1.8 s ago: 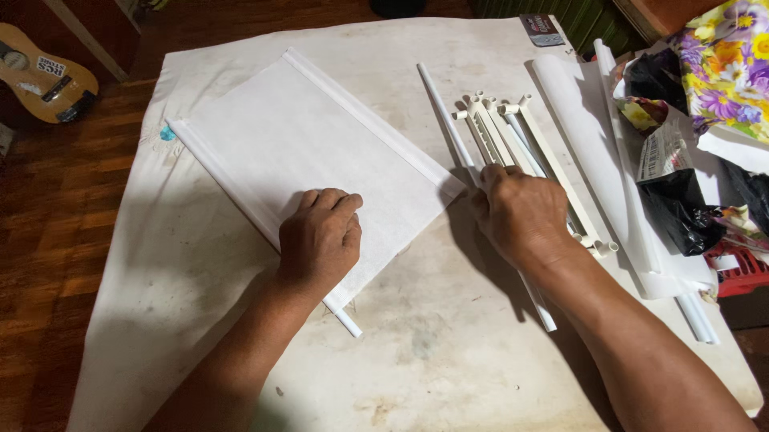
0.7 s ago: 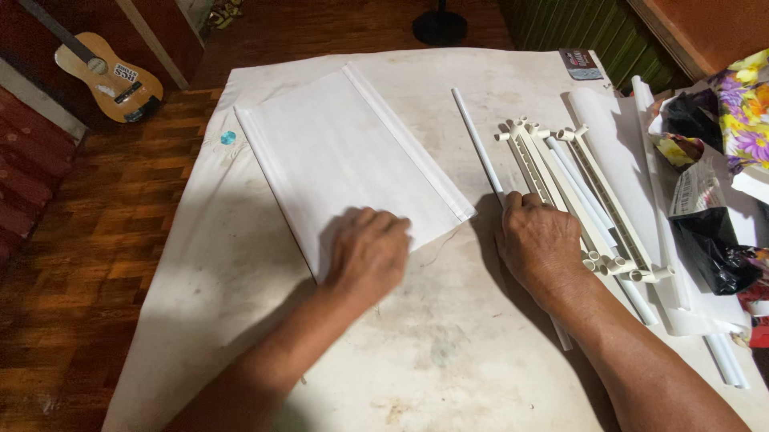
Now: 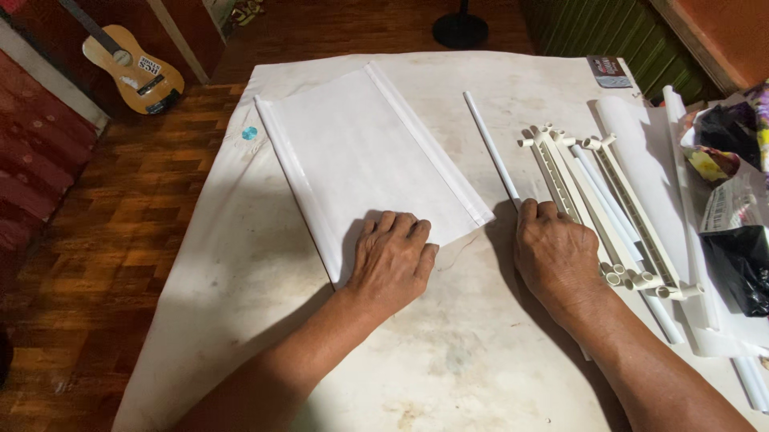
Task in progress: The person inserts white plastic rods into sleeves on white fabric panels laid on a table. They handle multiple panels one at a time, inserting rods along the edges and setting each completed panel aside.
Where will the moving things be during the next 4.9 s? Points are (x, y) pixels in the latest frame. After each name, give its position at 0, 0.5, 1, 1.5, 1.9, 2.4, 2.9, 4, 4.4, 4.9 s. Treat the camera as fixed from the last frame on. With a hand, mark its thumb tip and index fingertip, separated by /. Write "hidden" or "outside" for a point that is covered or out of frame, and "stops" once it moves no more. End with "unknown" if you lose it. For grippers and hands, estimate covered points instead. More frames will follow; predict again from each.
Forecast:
white fabric panel with sleeves: (367, 166) (337, 154) (318, 149) (310, 151) (308, 151) (289, 152) stops
white plastic rod: (520, 210) (509, 210) (503, 217) (499, 232) (503, 235) (511, 215) (576, 196) (585, 227) (581, 232) (579, 230)
left hand: (429, 251)/(424, 231) (401, 223)/(392, 212) (367, 204)/(360, 197) (380, 201)/(368, 189) (386, 211)/(376, 196) (368, 200)/(359, 189) stops
right hand: (527, 226)/(535, 221) (516, 230)/(524, 204) (500, 238)/(522, 227) (494, 238)/(516, 237) (505, 236)/(519, 239) (514, 220)/(526, 220) (551, 198)/(562, 192) (556, 228)/(561, 213) (548, 232)/(553, 217) (549, 227)/(553, 215)

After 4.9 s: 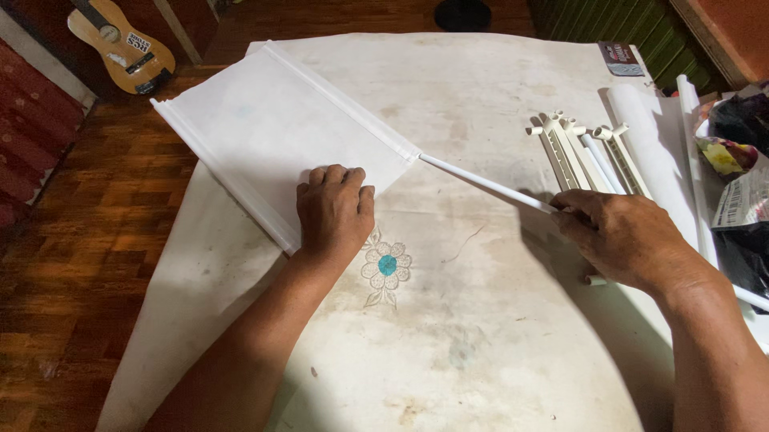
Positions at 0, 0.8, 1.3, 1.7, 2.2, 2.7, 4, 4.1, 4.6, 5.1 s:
white plastic rod: (589, 226) (567, 243) (551, 249) (540, 246) (531, 249) (523, 241) (501, 242) (502, 241) (498, 225) (489, 218)
left hand: (369, 190)/(361, 177) (370, 191)/(360, 176) (374, 192)/(365, 176) (379, 195)/(372, 181) (379, 197)/(371, 179) (378, 196)/(372, 181) (401, 207)/(390, 187) (403, 209)/(391, 183) (414, 226)/(398, 189) (416, 229)/(401, 190)
right hand: (558, 222)/(561, 209) (531, 231)/(537, 215) (524, 235)/(527, 224) (500, 229)/(514, 213) (495, 226)/(510, 220) (487, 226)/(502, 201) (488, 244)/(492, 218) (490, 242)/(494, 221) (493, 226)/(501, 212) (481, 228)/(496, 200)

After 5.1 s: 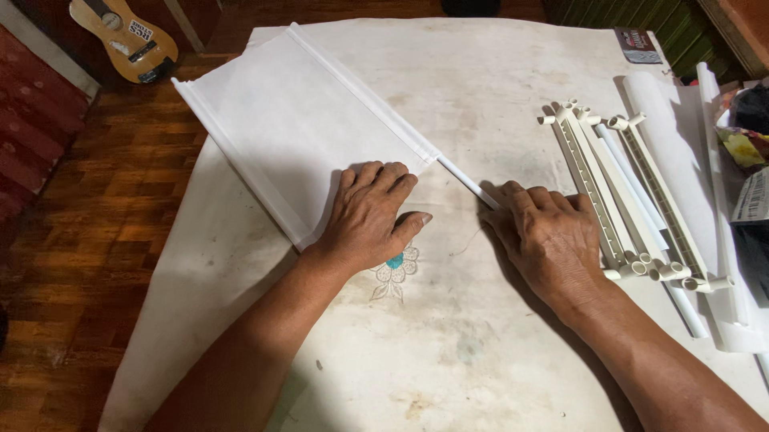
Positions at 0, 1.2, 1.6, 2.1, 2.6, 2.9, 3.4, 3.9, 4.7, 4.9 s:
white plastic rod: (500, 210) (484, 200) (476, 194) (474, 193) (468, 183) (454, 171) (449, 163) (439, 154) (427, 146) (422, 138)
left hand: (426, 220)/(410, 181) (434, 235)/(420, 193) stops
right hand: (492, 220)/(508, 192) (494, 220)/(500, 195) (488, 217)/(497, 191) (491, 221)/(506, 191) (493, 226)/(506, 203) (492, 221)/(506, 193) (501, 228)/(508, 198) (505, 229)/(509, 199) (503, 225)/(513, 204) (491, 219)/(502, 186)

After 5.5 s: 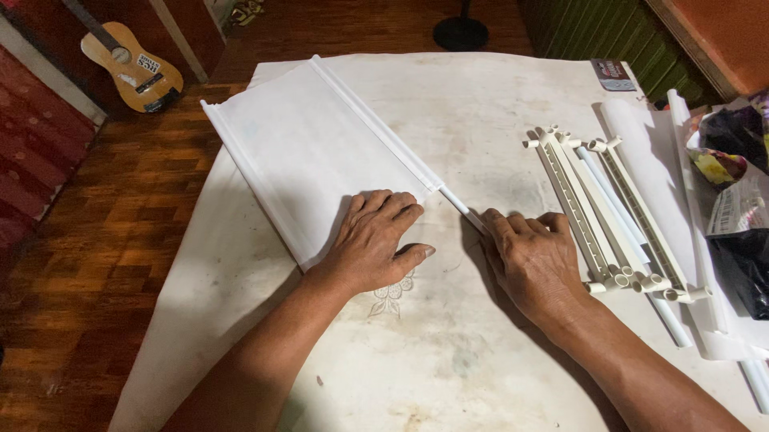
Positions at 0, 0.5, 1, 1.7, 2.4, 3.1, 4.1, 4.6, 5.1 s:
white plastic rod: (407, 154) (402, 145) (395, 142) (389, 133) (386, 130) (380, 121) (369, 121) stops
right hand: (486, 240)/(491, 214) (473, 230)/(481, 207) (475, 238)/(486, 219) (475, 235)/(480, 212) (473, 235)/(477, 208) (473, 234)/(476, 207) (442, 194)/(452, 191) (439, 196)/(448, 183) (438, 192)/(447, 185)

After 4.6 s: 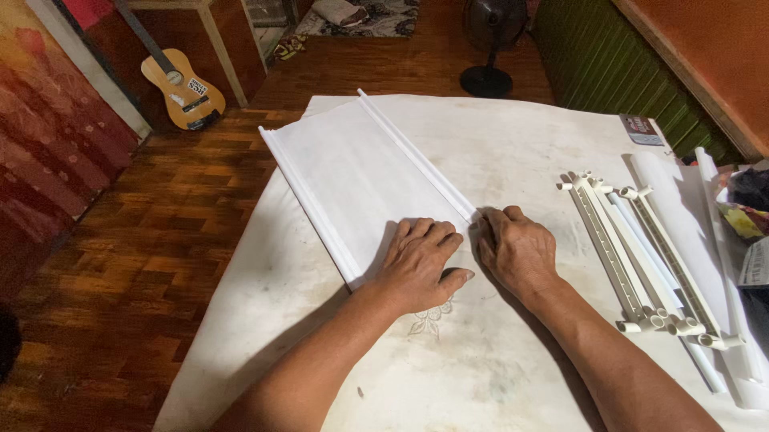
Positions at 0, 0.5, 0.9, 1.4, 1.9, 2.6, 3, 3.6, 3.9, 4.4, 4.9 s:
white fabric panel with sleeves: (364, 180) (369, 185) (368, 186) (398, 180) (426, 173) (409, 174) (399, 173) stops
white plastic rod: (416, 154) (417, 158) (419, 157) (446, 151) (473, 146) (438, 143) (396, 169) (384, 177) (381, 182) stops
left hand: (469, 277)/(457, 240) (468, 282)/(455, 245) (468, 278)/(453, 244) (468, 262)/(463, 237) (408, 225)/(394, 202) (398, 226)/(389, 209) (406, 229)/(398, 211) (407, 230)/(399, 210) (404, 221)/(388, 197) (407, 224)/(388, 202) (408, 224)/(387, 206)
right hand: (477, 229)/(486, 218) (475, 226)/(483, 220) (476, 232)/(487, 221) (505, 229)/(516, 228) (521, 222)/(535, 225) (480, 233)/(494, 224) (455, 248)/(464, 230) (435, 261)/(446, 240) (433, 264)/(443, 244) (416, 279)/(432, 251) (419, 278)/(435, 250)

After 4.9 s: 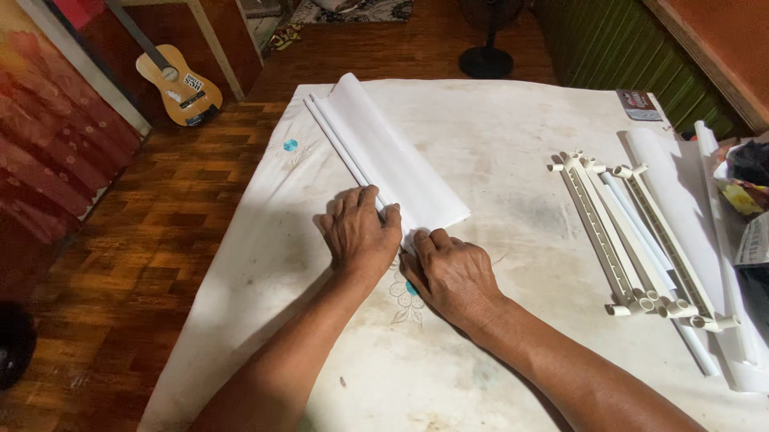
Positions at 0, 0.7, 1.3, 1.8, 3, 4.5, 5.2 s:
white fabric panel with sleeves: (383, 158) (388, 160) (382, 162) (342, 163) (303, 172) (295, 179) (295, 179)
white plastic rod: (359, 169) (364, 165) (359, 163) (319, 162) (278, 170) (276, 177) (276, 177)
left hand: (395, 210)/(374, 193) (405, 217)/(375, 201) (372, 209)/(360, 193) (304, 210)/(305, 199) (264, 217)/(257, 214) (431, 228)/(432, 221) (427, 233)/(428, 226)
right hand: (407, 264)/(422, 236) (398, 270)/(413, 242) (396, 272)/(411, 244) (400, 267)/(410, 246) (402, 266)/(410, 246) (494, 215)/(502, 219) (698, 214)/(712, 222)

